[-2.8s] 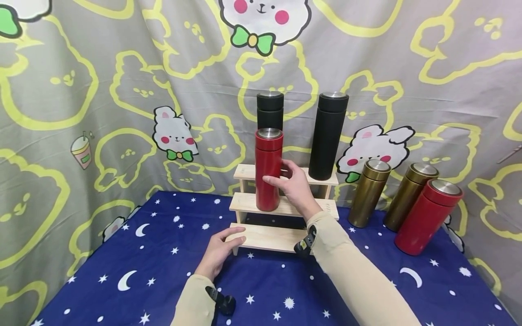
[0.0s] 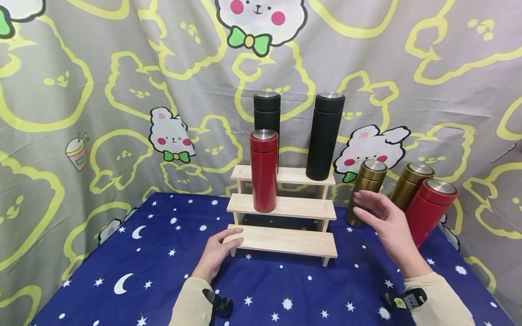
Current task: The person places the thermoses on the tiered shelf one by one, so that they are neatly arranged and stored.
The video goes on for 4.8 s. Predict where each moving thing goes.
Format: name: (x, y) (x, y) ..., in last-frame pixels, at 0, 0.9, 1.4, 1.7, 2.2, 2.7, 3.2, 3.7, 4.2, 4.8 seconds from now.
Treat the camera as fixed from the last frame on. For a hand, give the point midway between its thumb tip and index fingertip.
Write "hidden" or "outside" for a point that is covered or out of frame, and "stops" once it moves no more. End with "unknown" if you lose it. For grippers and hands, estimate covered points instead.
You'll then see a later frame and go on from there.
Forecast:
red thermos: (427, 214) (427, 214) (427, 214) (427, 214) (427, 214) (424, 216) (424, 216) (426, 216) (417, 216) (408, 215)
right hand: (361, 201) (421, 219) (446, 223) (444, 220) (438, 221) (431, 221) (431, 219) (431, 220) (422, 218) (415, 217)

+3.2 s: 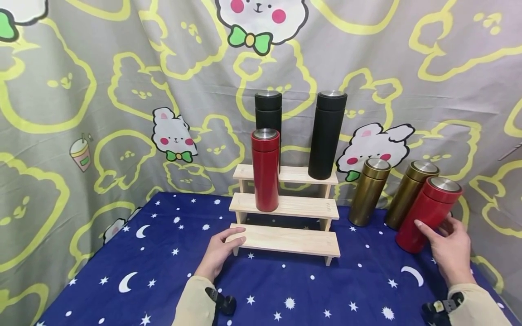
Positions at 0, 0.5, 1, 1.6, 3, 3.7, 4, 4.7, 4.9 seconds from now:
red thermos: (427, 216) (430, 216) (420, 215) (411, 214) (392, 210) (382, 206) (378, 204) (375, 195) (373, 193)
right hand: (436, 218) (436, 220) (427, 217) (419, 216) (401, 212) (389, 208) (386, 206) (384, 195) (381, 193)

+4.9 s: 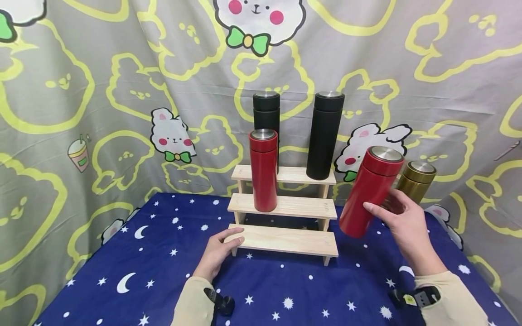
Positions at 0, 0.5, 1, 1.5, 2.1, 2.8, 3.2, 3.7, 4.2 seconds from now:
red thermos: (370, 193) (363, 180) (344, 173) (330, 172) (325, 175) stops
right hand: (378, 193) (370, 182) (351, 172) (336, 171) (331, 173) (340, 180) (357, 186) (368, 194) (372, 200)

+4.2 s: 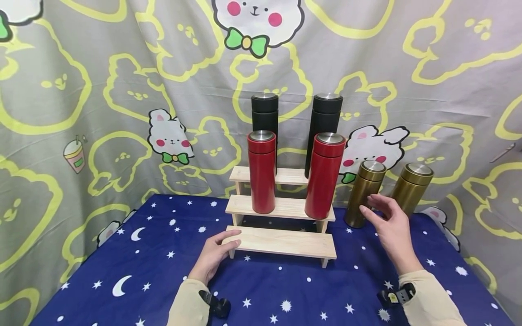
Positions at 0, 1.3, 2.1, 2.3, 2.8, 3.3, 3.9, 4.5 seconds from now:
gold thermos: (364, 195) (364, 195) (364, 194) (363, 193) (362, 194) (369, 197) (371, 205) (369, 209)
right hand: (370, 202) (376, 198) (370, 195) (369, 195) (371, 196) (376, 200) (380, 209) (377, 215)

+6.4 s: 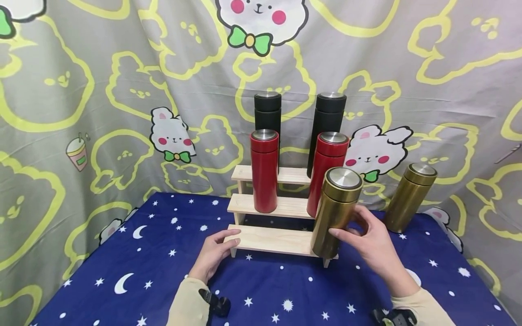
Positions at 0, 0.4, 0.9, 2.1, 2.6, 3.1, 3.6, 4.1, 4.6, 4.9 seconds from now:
gold thermos: (336, 214) (312, 215) (292, 210) (262, 209) stops
right hand: (338, 218) (317, 219) (297, 214) (265, 212) (264, 211) (270, 211) (287, 212) (305, 210) (318, 213) (328, 214)

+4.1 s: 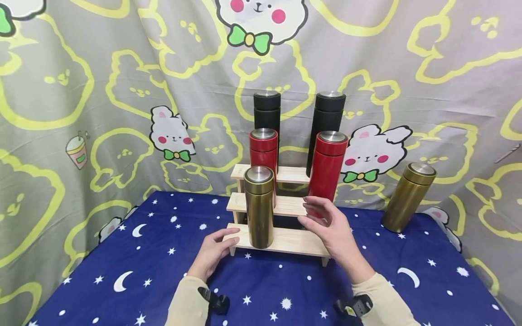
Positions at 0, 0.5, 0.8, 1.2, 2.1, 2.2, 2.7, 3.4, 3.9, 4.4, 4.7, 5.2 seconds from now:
right hand: (304, 209) (316, 211) (327, 213) (346, 215) (386, 222) (389, 222) (406, 221) (420, 212) (419, 206) (420, 201) (418, 200) (413, 200)

